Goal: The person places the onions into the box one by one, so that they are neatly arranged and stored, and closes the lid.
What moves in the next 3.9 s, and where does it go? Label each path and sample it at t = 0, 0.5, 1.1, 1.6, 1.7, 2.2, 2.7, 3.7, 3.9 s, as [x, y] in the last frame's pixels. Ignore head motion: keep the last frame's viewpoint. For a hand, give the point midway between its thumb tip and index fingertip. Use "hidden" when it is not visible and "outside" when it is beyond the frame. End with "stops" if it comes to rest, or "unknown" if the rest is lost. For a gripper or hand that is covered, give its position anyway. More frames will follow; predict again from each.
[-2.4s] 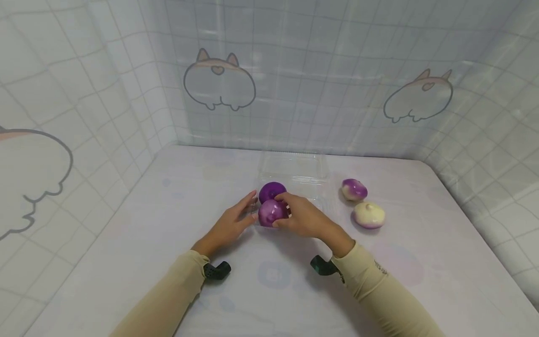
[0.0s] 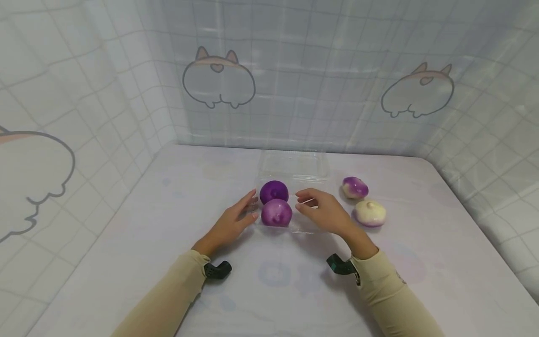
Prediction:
right hand: [290, 202] [321, 194] [362, 185] [372, 192] [373, 194] [370, 201] [369, 205] [372, 202] [373, 201]

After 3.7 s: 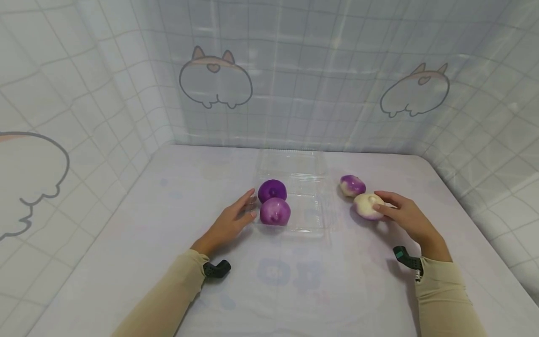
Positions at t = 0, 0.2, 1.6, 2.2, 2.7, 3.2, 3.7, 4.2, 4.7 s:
cream onion with purple base: [369, 206] [370, 205] [365, 196] [361, 194] [348, 194] [340, 195] [338, 189] [331, 187] [325, 186]
right hand: [370, 200] [370, 200] [366, 190] [362, 187] [347, 187] [339, 188] [337, 181] [329, 180] [323, 180]

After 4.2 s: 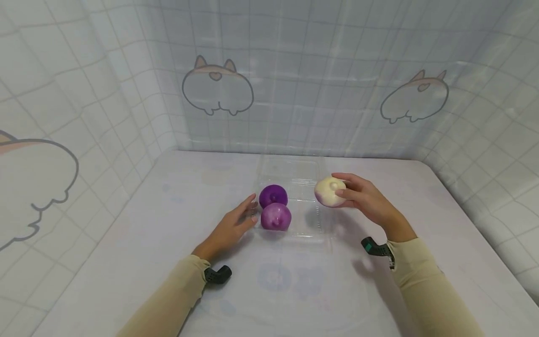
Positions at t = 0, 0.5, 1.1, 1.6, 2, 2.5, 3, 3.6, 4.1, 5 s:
cream onion with purple base: [330, 192] [324, 191] [321, 190] [314, 189] [311, 186] [308, 189] [306, 194] [303, 198] stops
right hand: [329, 185] [322, 185] [316, 184] [307, 182] [307, 181] [304, 184] [301, 188] [297, 193] [296, 195] [302, 191]

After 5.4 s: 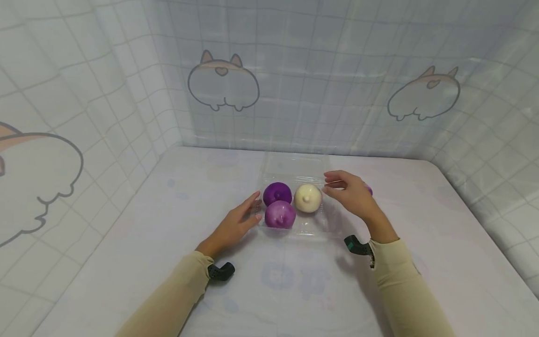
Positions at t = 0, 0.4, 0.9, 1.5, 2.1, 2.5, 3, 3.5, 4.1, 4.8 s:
white and purple onion: [368, 191] [368, 191] [368, 191] [368, 191] [368, 191] [368, 191] [359, 191] stops
right hand: [317, 183] [332, 180] [354, 175] [369, 179] [368, 185] [366, 186] [361, 187] stops

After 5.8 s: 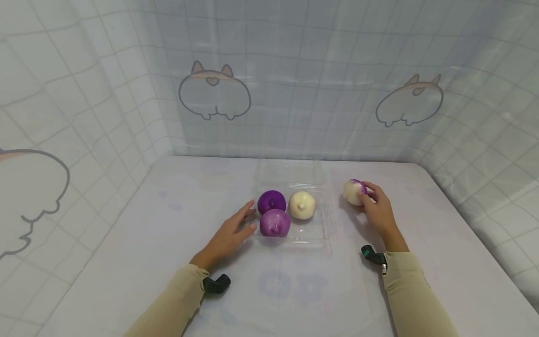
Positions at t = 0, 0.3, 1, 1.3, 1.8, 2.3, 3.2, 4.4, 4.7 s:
white and purple onion: [355, 192] [353, 191] [351, 190] [348, 186] [340, 187] [343, 187] [332, 190] [315, 206] [313, 209]
right hand: [356, 187] [356, 186] [356, 183] [353, 182] [347, 181] [345, 178] [331, 183] [312, 202] [311, 205]

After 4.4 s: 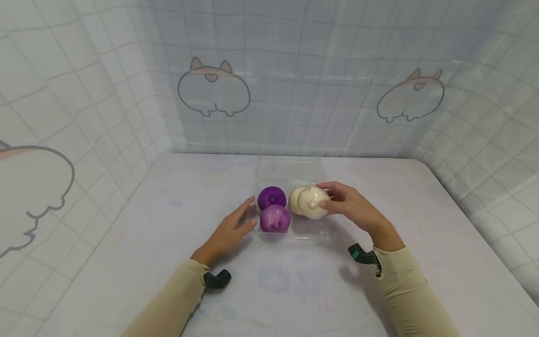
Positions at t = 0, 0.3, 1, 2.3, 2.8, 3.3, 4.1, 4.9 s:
white and purple onion: [314, 202] [312, 206] [306, 215] [299, 221] stops
right hand: [311, 198] [309, 201] [301, 211] [295, 216] [296, 215] [306, 202] [330, 184] [321, 176]

